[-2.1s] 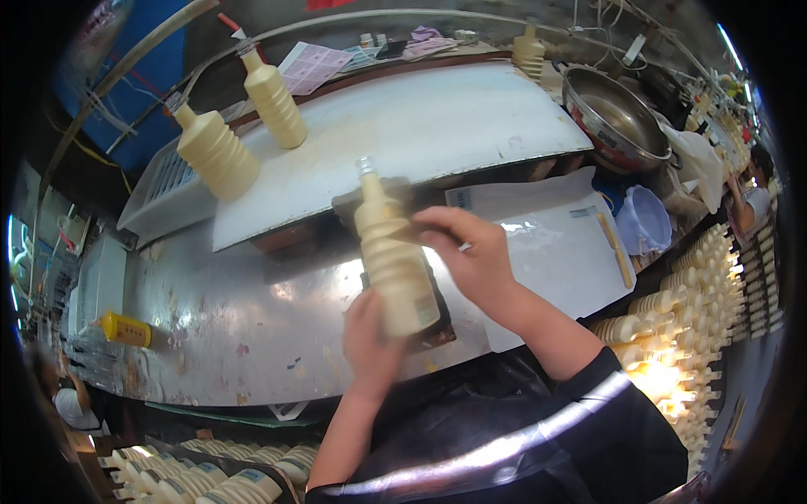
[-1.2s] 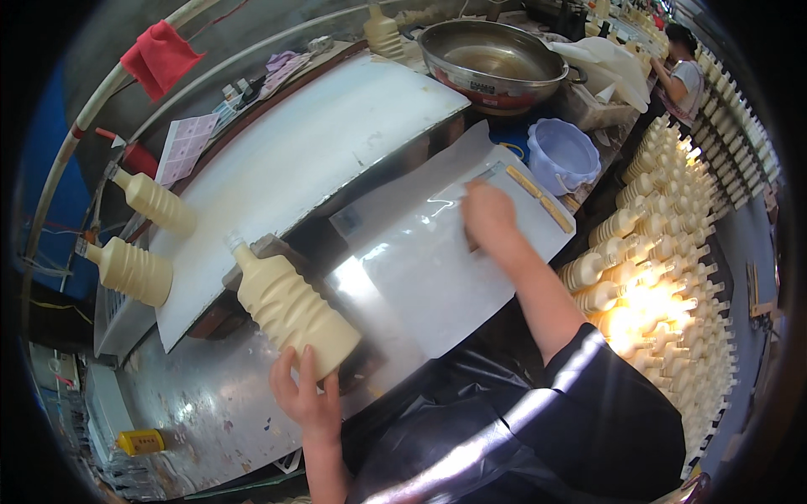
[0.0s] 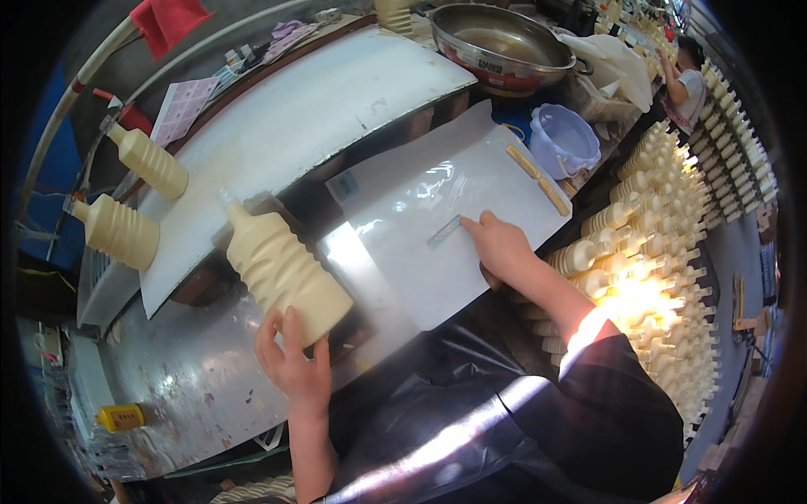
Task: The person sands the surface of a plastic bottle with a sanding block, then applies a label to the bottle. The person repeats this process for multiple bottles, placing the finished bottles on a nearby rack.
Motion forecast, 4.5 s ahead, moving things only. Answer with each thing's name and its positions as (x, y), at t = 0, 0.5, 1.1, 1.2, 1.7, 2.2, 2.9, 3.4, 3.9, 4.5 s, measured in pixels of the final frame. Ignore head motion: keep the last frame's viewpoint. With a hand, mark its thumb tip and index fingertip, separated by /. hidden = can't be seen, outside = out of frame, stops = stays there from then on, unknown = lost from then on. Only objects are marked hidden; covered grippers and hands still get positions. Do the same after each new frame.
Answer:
flat brown scraper: (490, 277) (510, 316) (459, 295) (398, 285) (331, 247) (329, 261) (336, 245) (341, 243) (339, 260) (344, 246)
narrow strip label: (444, 232) (464, 270) (371, 255) (352, 252) (252, 235) (249, 237) (257, 245) (264, 243) stops
left hand: (317, 335)/(291, 310) (320, 332)/(285, 310) (334, 334)/(294, 309) (330, 333)/(278, 305) (235, 254)/(242, 246) (249, 249)/(247, 225) (238, 255)/(241, 252) (245, 258)/(241, 252) (246, 262)/(242, 253) (239, 271)/(241, 255)
right hand: (486, 253)/(470, 218) (491, 277)/(499, 293) (422, 257)/(430, 259) (350, 248)/(359, 251) (285, 221)/(292, 228) (280, 229)/(287, 233) (292, 223)/(301, 227) (297, 219)/(305, 221) (286, 225)/(294, 221) (293, 211)/(294, 217)

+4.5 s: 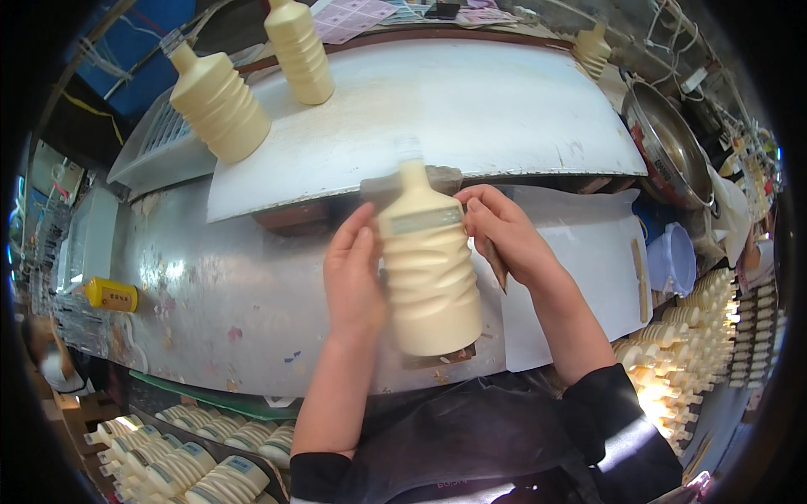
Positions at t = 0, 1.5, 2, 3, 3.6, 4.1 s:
cream ribbed bottle: (427, 265) (437, 258) (434, 260) (428, 282) (432, 263) (427, 250)
flat brown scraper: (497, 263) (482, 286) (481, 274) (399, 180) (460, 188) hidden
left hand: (366, 228)/(371, 210) (404, 262)/(375, 220) (379, 220)/(377, 204) (389, 221)/(379, 206) (390, 235)/(382, 211) (357, 232)/(386, 209)
right hand: (465, 200)/(454, 203) (456, 224)/(439, 215) (448, 209)/(446, 204) (427, 185)/(430, 153) (470, 187)/(476, 162) (414, 272)/(390, 253)

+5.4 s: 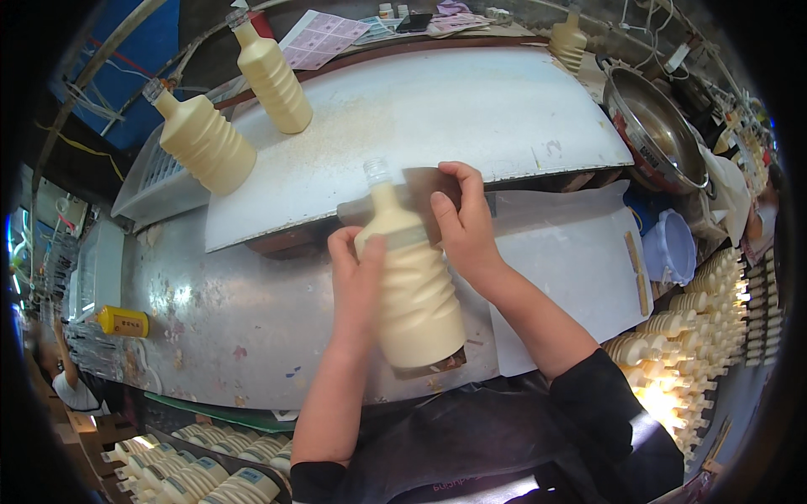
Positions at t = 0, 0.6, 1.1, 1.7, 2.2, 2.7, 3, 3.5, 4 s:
cream ribbed bottle: (410, 280) (406, 298) (406, 300) (411, 280) (417, 273) (415, 276) (410, 275) (404, 277) (402, 277)
flat brown scraper: (429, 193) (361, 184) (355, 191) (434, 189) (436, 185) (437, 204) (508, 245) (512, 297) hidden
narrow strip label: (402, 238) hidden hidden (399, 238) (403, 236) (402, 235) (395, 235) (382, 236) (383, 231)
blue barcode label: (483, 206) (483, 206) (483, 206) (483, 206) (483, 206) (483, 206) (483, 206) (490, 219) (519, 310)
left hand: (372, 237)/(365, 233) (353, 236)/(371, 232) (349, 237)/(371, 230) (360, 238)/(367, 230) (426, 287)/(362, 238) (423, 289)/(362, 234) (412, 288)/(351, 238) (406, 326)/(354, 278) (402, 322)/(351, 279)
right hand: (442, 192)/(449, 165) (370, 195)/(371, 172) (367, 208)/(366, 181) (444, 195)/(448, 166) (442, 203)/(443, 172) (449, 218)/(452, 185) (507, 223)/(501, 215) (506, 255)/(501, 236) (533, 347)/(524, 320)

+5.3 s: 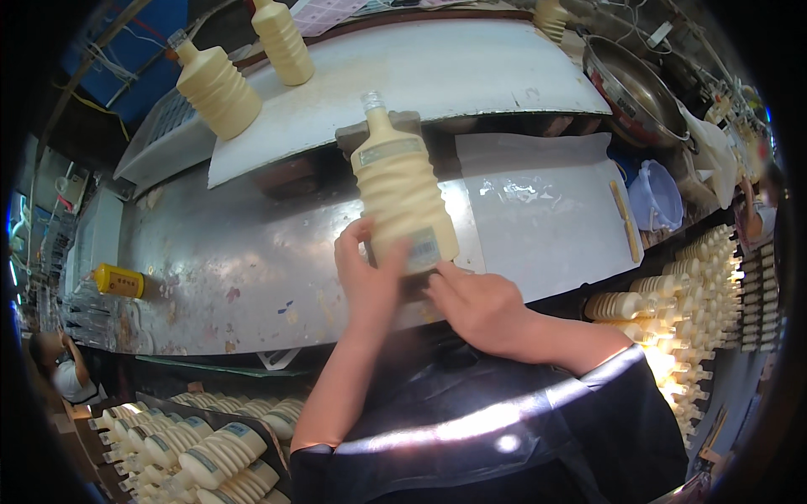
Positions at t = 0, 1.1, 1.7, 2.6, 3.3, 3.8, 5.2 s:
flat brown scraper: hidden (466, 293) (468, 293) (468, 296) (466, 293) (452, 217) (412, 248)
left hand: (400, 243)/(371, 224) (399, 262)/(368, 228) (399, 258)/(366, 226) (406, 257)/(364, 223) (418, 260)/(369, 226) (417, 262)/(365, 227) (376, 239)/(366, 222)
right hand: (440, 295)/(435, 271) (430, 247)/(446, 217) (429, 248)/(444, 216) (429, 251)/(447, 216) (430, 244)/(446, 218) (450, 214)/(447, 197) (431, 276)/(417, 257)

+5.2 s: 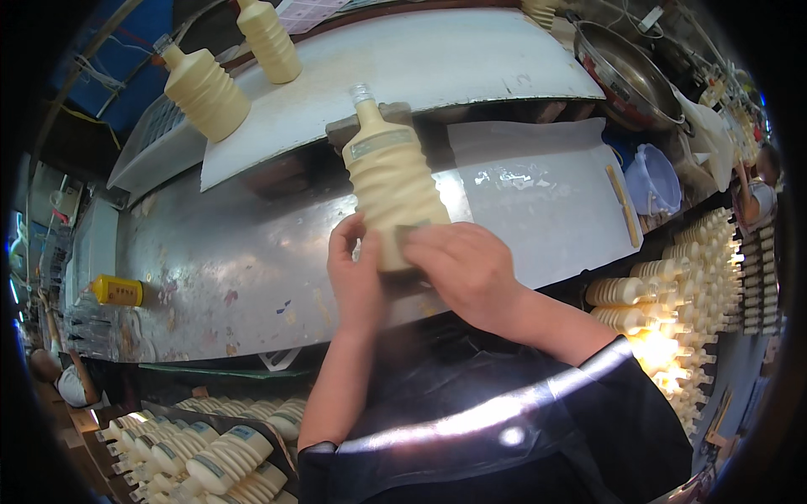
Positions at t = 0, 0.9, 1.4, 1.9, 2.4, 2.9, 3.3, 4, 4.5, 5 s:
cream ribbed bottle: (395, 186) (394, 185) (396, 188) (397, 187) (397, 189) (401, 198) (385, 203) (361, 281) outside outside
flat brown scraper: (410, 242) (439, 222) (466, 205) (462, 213) (459, 220) (421, 155) (391, 153) (373, 215) (253, 210) (271, 199)
narrow strip label: (381, 144) (384, 144) (380, 144) (382, 145) (385, 149) (379, 157) (366, 175) (357, 273) outside outside
blue barcode label: hidden (424, 247) (415, 243) (415, 240) (421, 246) (422, 253) (427, 263) (432, 278) outside hidden
left hand: (373, 234)/(362, 217) (403, 231)/(355, 212) (386, 231)/(357, 212) (357, 231)/(359, 217) (385, 229)/(355, 209) (345, 157)/(354, 156) (328, 149)/(345, 137) (295, 265)/(297, 263) outside outside
right hand: (430, 269)/(415, 251) (450, 232)/(450, 203) (466, 216)/(465, 189) (402, 302)/(376, 286) (461, 220)/(471, 198) (427, 141)/(434, 125) (420, 177)/(405, 158) (389, 207)/(366, 175) (238, 189)/(223, 181) (251, 189)/(243, 187)

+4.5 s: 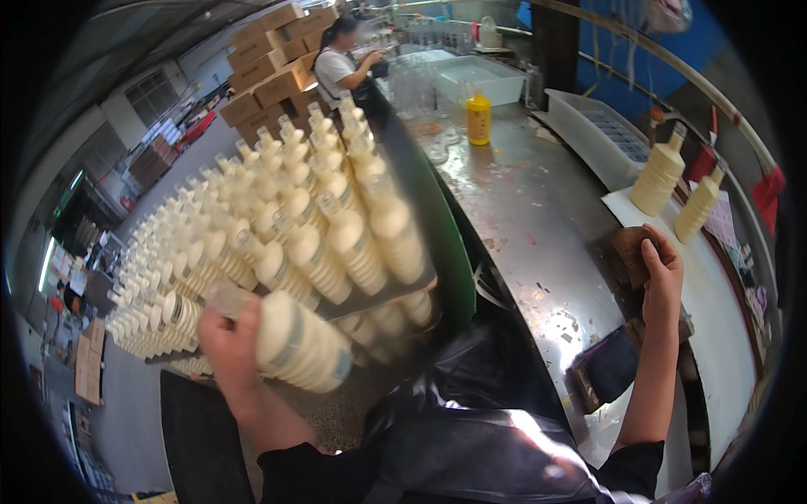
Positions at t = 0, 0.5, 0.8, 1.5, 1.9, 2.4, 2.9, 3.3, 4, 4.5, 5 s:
cream ribbed bottle: (293, 340) (248, 300) hidden hidden hidden hidden hidden hidden hidden hidden hidden
flat brown scraper: (632, 253) (619, 258) (624, 276) hidden hidden outside hidden hidden hidden hidden hidden
narrow strip label: (290, 334) (244, 295) hidden hidden hidden hidden hidden hidden hidden hidden hidden
white backing sheet: hidden hidden hidden (649, 464) (662, 472) (648, 492) (640, 503) (647, 502) hidden hidden hidden
left hand: (249, 300)/(248, 298) (221, 273)/(215, 277) (233, 260)/(225, 266) (518, 234)/(521, 225) (630, 325)/(634, 326) (629, 341)/(632, 341) (611, 337)/(614, 335) (610, 353)/(618, 351) (592, 335)/(598, 333) (567, 335)/(569, 337) (560, 340)/(559, 343)
right hand: (646, 241)/(641, 226) (624, 241)/(619, 233) (630, 265)/(633, 255) (556, 462)/(580, 456) (593, 482)/(598, 481) outside outside outside unknown

